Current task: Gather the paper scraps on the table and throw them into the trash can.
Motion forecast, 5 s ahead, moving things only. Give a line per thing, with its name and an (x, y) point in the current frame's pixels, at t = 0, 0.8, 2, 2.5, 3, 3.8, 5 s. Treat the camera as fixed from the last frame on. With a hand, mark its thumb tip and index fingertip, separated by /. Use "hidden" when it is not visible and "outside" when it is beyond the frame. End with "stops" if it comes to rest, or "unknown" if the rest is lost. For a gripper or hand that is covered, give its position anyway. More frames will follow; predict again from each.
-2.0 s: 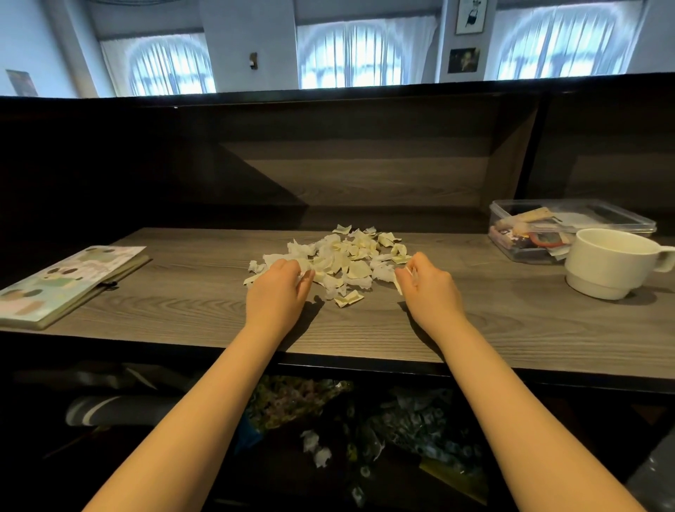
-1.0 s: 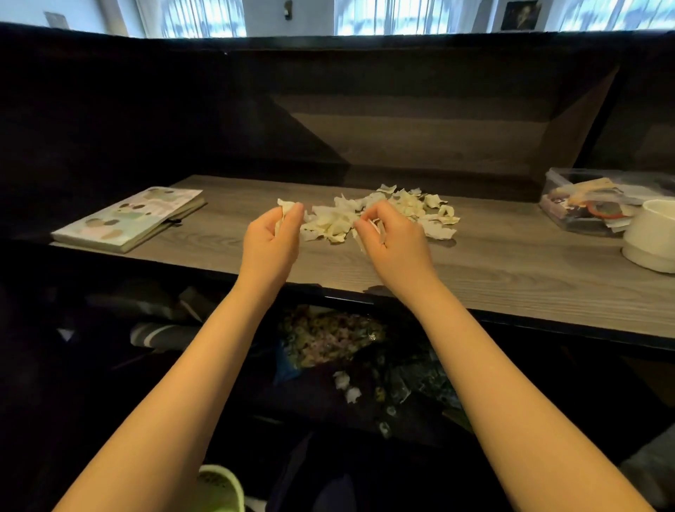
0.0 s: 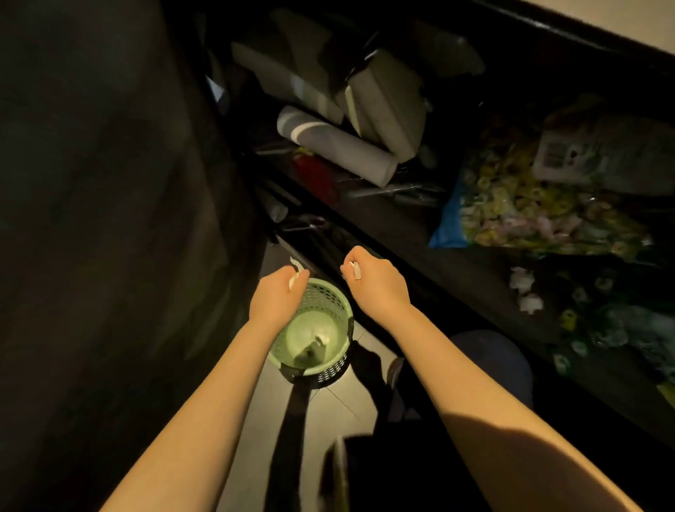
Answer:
handful of paper scraps: (295, 270) (300, 317) hidden hidden hidden hidden hidden
handful of paper scraps: (355, 270) (320, 295) hidden hidden hidden hidden hidden
left hand: (303, 268)/(292, 292) (296, 316)/(286, 308) (286, 320)/(276, 307) (322, 290)/(307, 260) (620, 93)/(568, 47) outside outside
right hand: (345, 260)/(347, 265) (316, 291)/(317, 288) (328, 313)/(330, 289) (381, 292)/(385, 251) outside outside outside

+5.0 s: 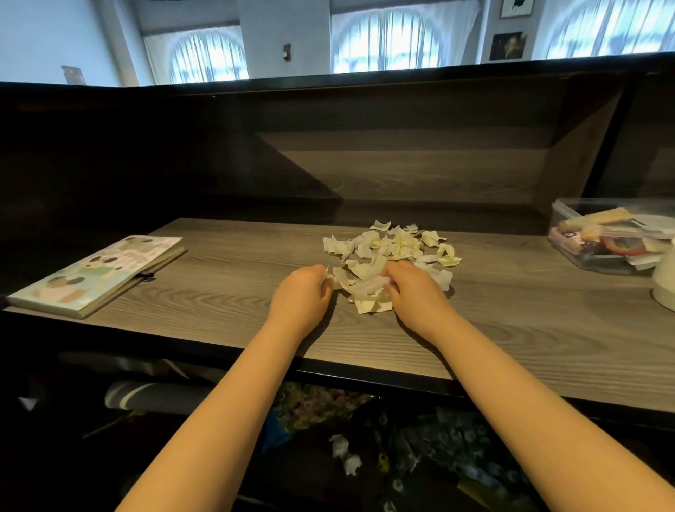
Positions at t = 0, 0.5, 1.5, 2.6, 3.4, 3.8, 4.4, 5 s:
handful of paper scraps: (329, 279) (286, 262) (327, 281) (322, 282) (304, 265) (187, 308) (41, 486) outside
handful of paper scraps: hidden (422, 249) (400, 299) (405, 294) (393, 255) (301, 292) (143, 455) outside
left hand: (328, 273)/(324, 282) (299, 256)/(302, 277) (348, 285)/(326, 282) (322, 279)/(320, 271) (312, 257)/(317, 269) (209, 297)/(215, 313) (60, 474)/(71, 486) outside
right hand: (388, 278)/(379, 277) (419, 240)/(409, 255) (363, 315)/(377, 298) (381, 301)/(398, 289) (372, 246)/(392, 272) (273, 278)/(293, 312) (127, 448)/(145, 472) outside

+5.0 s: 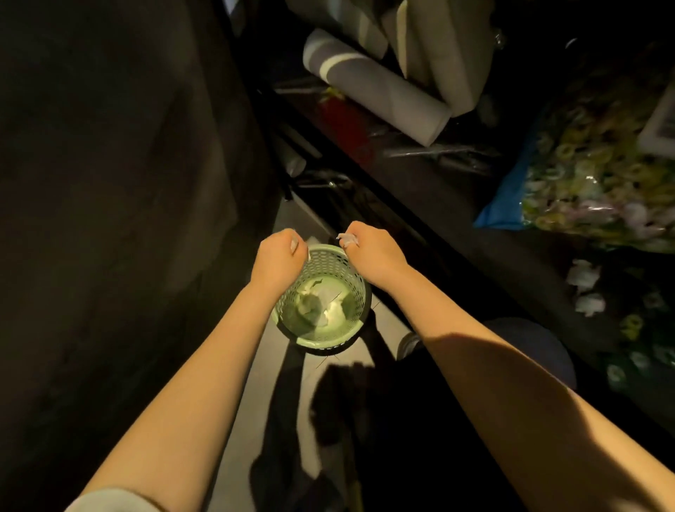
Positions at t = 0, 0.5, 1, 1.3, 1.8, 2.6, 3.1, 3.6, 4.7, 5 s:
handful of paper scraps: (295, 247) (317, 284) hidden hidden hidden hidden hidden hidden hidden hidden
handful of paper scraps: (347, 240) (350, 260) (319, 277) hidden hidden hidden hidden hidden hidden hidden
left hand: (298, 242)/(297, 255) (319, 293)/(308, 266) (293, 274)/(285, 261) (292, 282)/(283, 269) (306, 281)/(296, 261) (494, 204)/(500, 63) unknown
right hand: (348, 238)/(348, 247) (349, 258)/(351, 260) (322, 278)/(324, 263) (324, 289)/(325, 260) (342, 281)/(344, 251) outside unknown

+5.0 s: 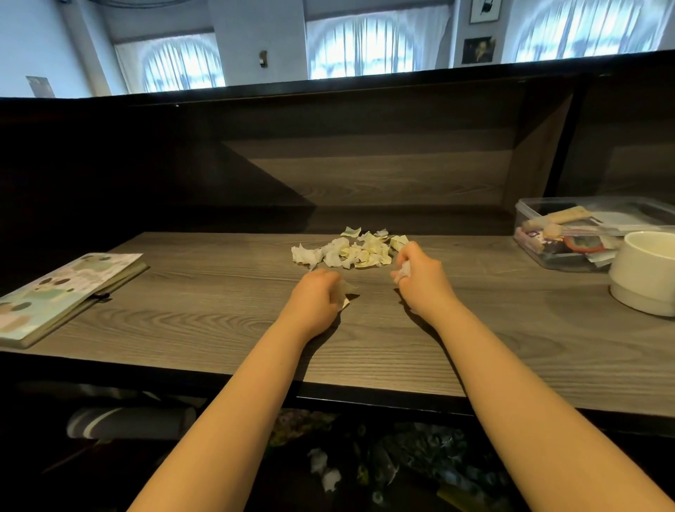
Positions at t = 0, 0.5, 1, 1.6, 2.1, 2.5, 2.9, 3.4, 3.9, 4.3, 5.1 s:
handful of paper scraps: (344, 300) (336, 312) (253, 352) (89, 430) outside outside hidden hidden hidden hidden hidden
handful of paper scraps: (402, 272) (415, 271) (350, 271) (162, 445) outside outside outside outside hidden hidden hidden
left hand: (332, 293)/(338, 295) (334, 276)/(330, 295) (282, 239)/(276, 267) (84, 379)/(71, 426) outside outside outside outside outside outside (48, 495)/(52, 459)
right hand: (397, 268)/(395, 264) (409, 224)/(404, 246) (334, 216)/(332, 247) (150, 372)/(151, 404) outside outside outside outside outside outside (117, 472)/(117, 420)

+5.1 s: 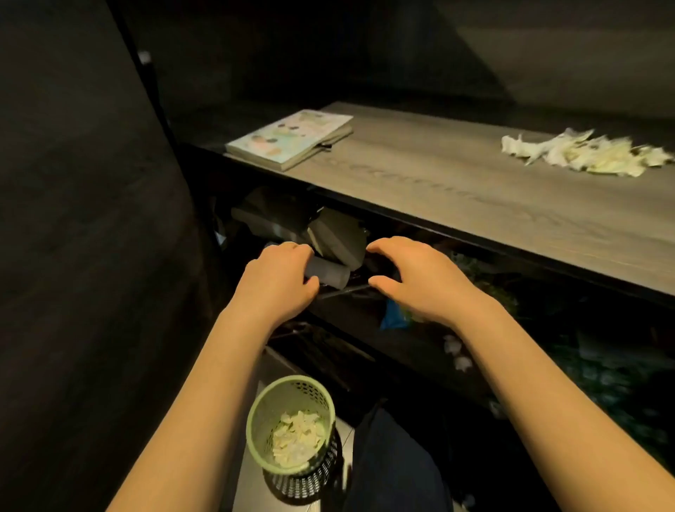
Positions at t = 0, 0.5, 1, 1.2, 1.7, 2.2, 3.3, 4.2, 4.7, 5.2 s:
handful of paper scraps: hidden hidden hidden hidden (547, 149) (543, 148) (536, 135) (548, 162) (535, 110) (468, 106)
handful of paper scraps: hidden hidden hidden hidden (603, 164) (632, 164) (616, 157) (604, 151) (620, 133) (547, 111)
left hand: (318, 274)/(313, 253) (451, 172)/(445, 144) (551, 148)/(529, 119) (560, 148)/(533, 128) (552, 151)/(546, 155) (533, 132)/(544, 143) (538, 136)/(539, 139) (554, 154)/(547, 154) (550, 102)/(548, 118) (480, 79)/(480, 103)
right hand: (366, 275)/(361, 241) (528, 179)/(525, 145) (601, 160)/(627, 125) (582, 157)/(605, 122) (575, 166)/(594, 165) (658, 121)/(640, 129) (625, 134)/(623, 138) (613, 136)/(608, 152) (626, 122)/(637, 123) (548, 97)/(570, 98)

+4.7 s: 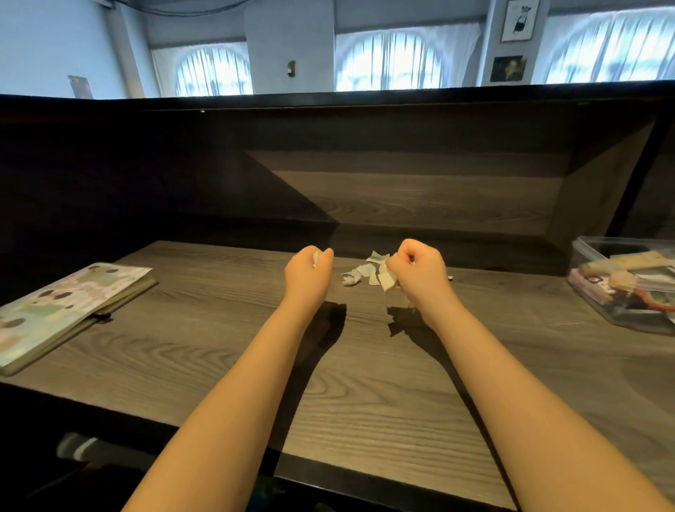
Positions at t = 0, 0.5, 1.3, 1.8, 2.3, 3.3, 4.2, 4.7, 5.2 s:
handful of paper scraps: (316, 259) (211, 288) outside outside outside hidden hidden hidden hidden
handful of paper scraps: (389, 274) (290, 289) outside outside outside hidden hidden hidden hidden
left hand: (328, 250)/(329, 265) (219, 260)/(223, 285) outside outside outside outside outside (128, 452)/(127, 396) (340, 296)/(334, 267)
right hand: (392, 263)/(396, 268) (293, 271)/(300, 280) outside outside outside outside outside (174, 464)/(179, 405) (391, 303)/(389, 275)

